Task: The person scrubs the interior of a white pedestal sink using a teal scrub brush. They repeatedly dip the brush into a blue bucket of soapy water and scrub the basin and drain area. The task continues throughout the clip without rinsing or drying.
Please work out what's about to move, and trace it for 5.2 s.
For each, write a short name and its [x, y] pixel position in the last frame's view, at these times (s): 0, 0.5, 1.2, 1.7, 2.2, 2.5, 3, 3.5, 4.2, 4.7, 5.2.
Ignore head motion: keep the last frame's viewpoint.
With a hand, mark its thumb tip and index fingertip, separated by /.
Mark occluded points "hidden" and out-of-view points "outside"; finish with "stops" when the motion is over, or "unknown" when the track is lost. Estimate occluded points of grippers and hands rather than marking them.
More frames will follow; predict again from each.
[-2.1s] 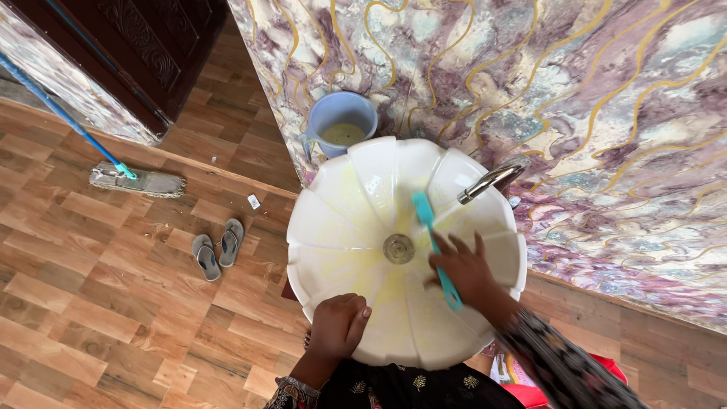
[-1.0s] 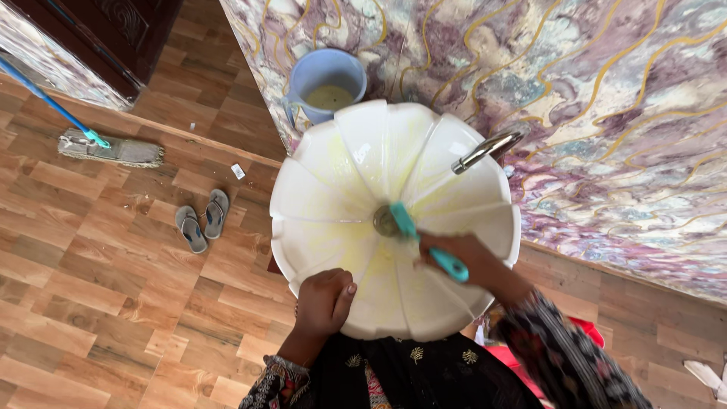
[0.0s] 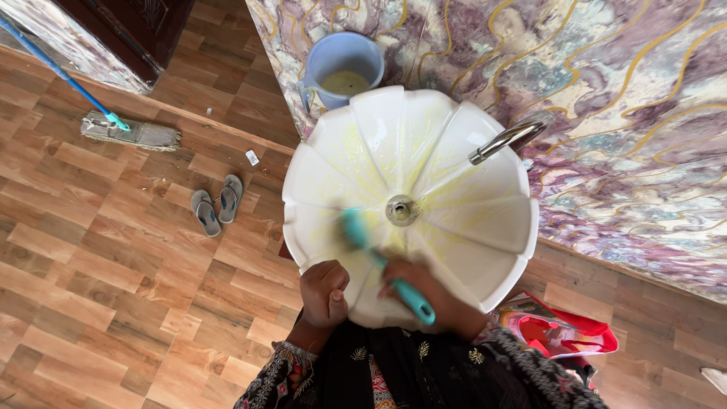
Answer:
teal scrub brush: [384, 267] [415, 253] [375, 273] [383, 250] [345, 237] [377, 233] [385, 208] [353, 214] [401, 215] [421, 217] [448, 261]
left hand: [340, 286]/[336, 289] [344, 285]/[338, 290] [332, 281]/[329, 288] [299, 255]/[303, 275] [306, 254]/[304, 274] [314, 258]/[303, 275] [316, 258]/[305, 275] [319, 262]/[306, 278] [316, 258]/[303, 276] [314, 257]/[300, 273] [313, 257]/[297, 273]
right hand: [382, 292]/[387, 278] [395, 285]/[407, 272] [382, 301]/[383, 286] [353, 275]/[368, 264] [324, 273]/[341, 263] [343, 263]/[361, 254] [358, 250]/[371, 236] [336, 262]/[344, 241] [390, 236]/[394, 231] [398, 250]/[413, 239] [417, 291]/[439, 278]

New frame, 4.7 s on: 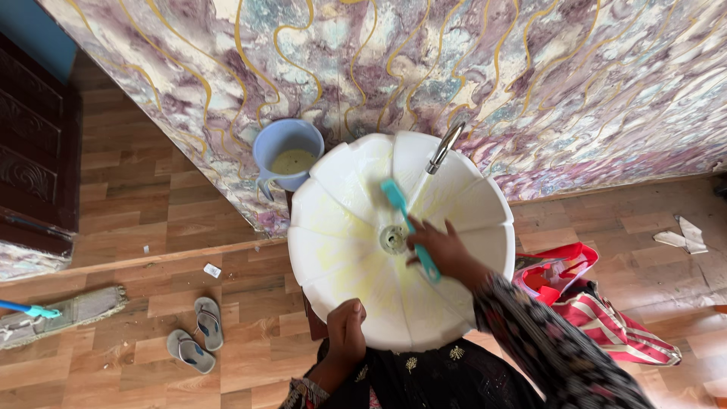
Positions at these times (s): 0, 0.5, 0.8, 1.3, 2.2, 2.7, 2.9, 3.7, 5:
teal scrub brush: [411, 231] [449, 251] [409, 285] [420, 260] [447, 198] [443, 264] [446, 234] [486, 220] [456, 219]
left hand: [355, 305]/[350, 325] [355, 305]/[349, 326] [355, 302]/[350, 323] [357, 301]/[351, 323] [360, 304]/[356, 325] [430, 327]/[428, 339] [432, 356]/[436, 366] outside [405, 292]/[413, 305]
right hand: [408, 265]/[415, 250] [441, 287]/[451, 268] [426, 323]/[428, 307] [428, 295]/[431, 280] [451, 237]/[453, 223] [464, 285]/[453, 273] [457, 265]/[453, 250] [483, 230]/[476, 222] [469, 232]/[461, 228]

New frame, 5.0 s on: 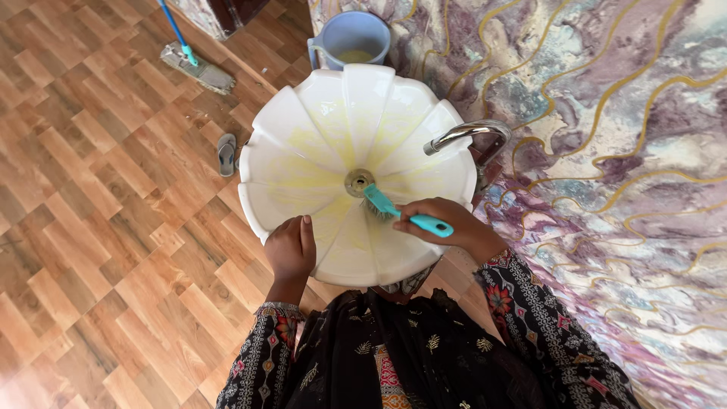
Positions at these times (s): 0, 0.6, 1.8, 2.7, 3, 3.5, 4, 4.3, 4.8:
teal scrub brush: [404, 215] [377, 247] [365, 235] [367, 207] [312, 221] [320, 208] [316, 200] [268, 190] [303, 183]
left hand: [305, 217]/[305, 236] [295, 220]/[303, 232] [290, 229]/[298, 240] [295, 241]/[301, 250] [274, 241]/[283, 254] [227, 211]/[245, 230] [200, 200]/[217, 220] [199, 205]/[216, 224] [211, 214]/[221, 234]
right hand: [399, 236]/[402, 228] [385, 263]/[391, 257] [375, 246]/[372, 242] [345, 236]/[359, 226] [308, 243]/[316, 232] [303, 225]/[316, 221] [292, 215]/[304, 211] [255, 207]/[263, 201] [280, 206]/[299, 206]

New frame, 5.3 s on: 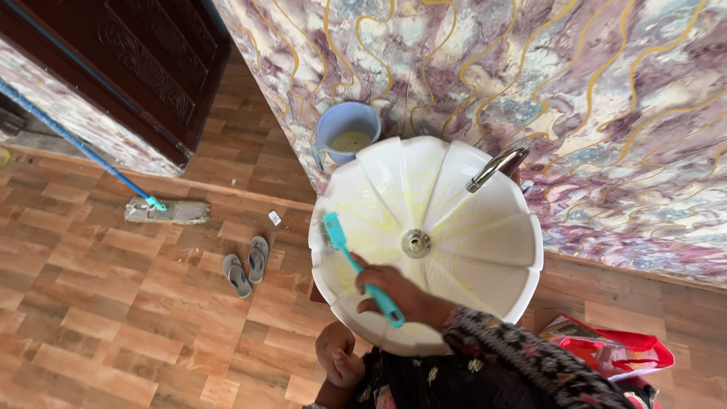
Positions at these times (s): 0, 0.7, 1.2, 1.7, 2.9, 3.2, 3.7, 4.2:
teal scrub brush: [360, 270] [420, 262] [406, 247] [383, 250] [440, 243] [469, 263] [414, 304] [428, 304]
left hand: [338, 344]/[346, 351] [343, 325]/[342, 334] [280, 288]/[285, 299] [281, 285]/[274, 290] [312, 297]/[314, 305] [336, 286]/[330, 296] [334, 288]/[329, 300] [333, 293]/[333, 298]
right hand: [360, 313]/[366, 293] [402, 288]/[418, 281] [385, 264]/[396, 260] [359, 259]/[371, 261] [410, 273]/[425, 269] [434, 286]/[451, 280] [402, 340]/[410, 328] [421, 331]/[425, 323]

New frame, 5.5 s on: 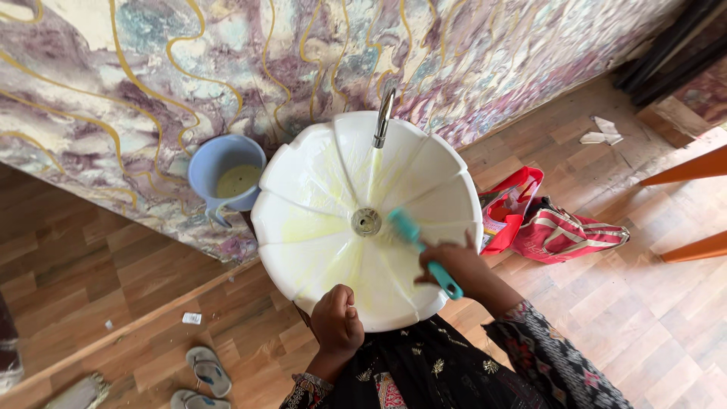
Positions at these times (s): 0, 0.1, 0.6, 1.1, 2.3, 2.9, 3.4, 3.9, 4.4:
teal scrub brush: [425, 253] [437, 236] [397, 261] [378, 216] [397, 243] [402, 204] [399, 206] [403, 207] [402, 213]
left hand: [351, 302]/[350, 303] [351, 301]/[350, 305] [355, 305]/[350, 308] [335, 290]/[330, 306] [347, 262]/[343, 286] [369, 253]/[358, 259] [360, 243]/[354, 246] [363, 241]/[356, 246] [366, 247]/[360, 253]
right hand: [421, 285]/[431, 275] [415, 258]/[431, 251] [397, 294]/[408, 283] [391, 245]/[396, 231] [423, 264]/[418, 252] [405, 235]/[408, 219] [403, 242]/[406, 227] [406, 246]/[407, 229] [405, 260]/[407, 238]

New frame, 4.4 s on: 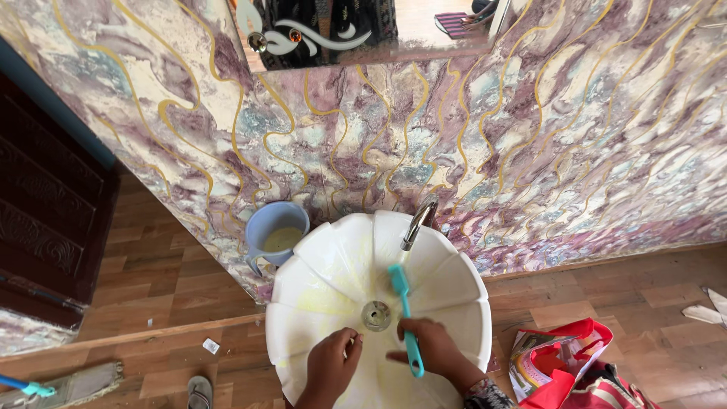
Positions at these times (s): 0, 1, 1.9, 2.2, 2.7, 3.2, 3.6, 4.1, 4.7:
teal scrub brush: [407, 319] [399, 359] [396, 355] [387, 352] [395, 363] [397, 335] [383, 323] [397, 324] [375, 345]
left hand: [360, 338]/[354, 342] [351, 322]/[345, 328] [357, 333]/[350, 339] [358, 341]/[352, 344] [354, 335]/[349, 339] [353, 331]/[348, 336] [342, 323]/[340, 328] [357, 338]/[352, 345] [353, 341]/[351, 344]
right hand: [394, 366]/[404, 346] [414, 393]/[404, 371] [409, 396]/[401, 371] [402, 388]/[397, 369] [397, 390]/[395, 373] [395, 381]/[398, 355] [393, 360]/[391, 354] [383, 353]/[395, 339] [375, 372]/[382, 364]

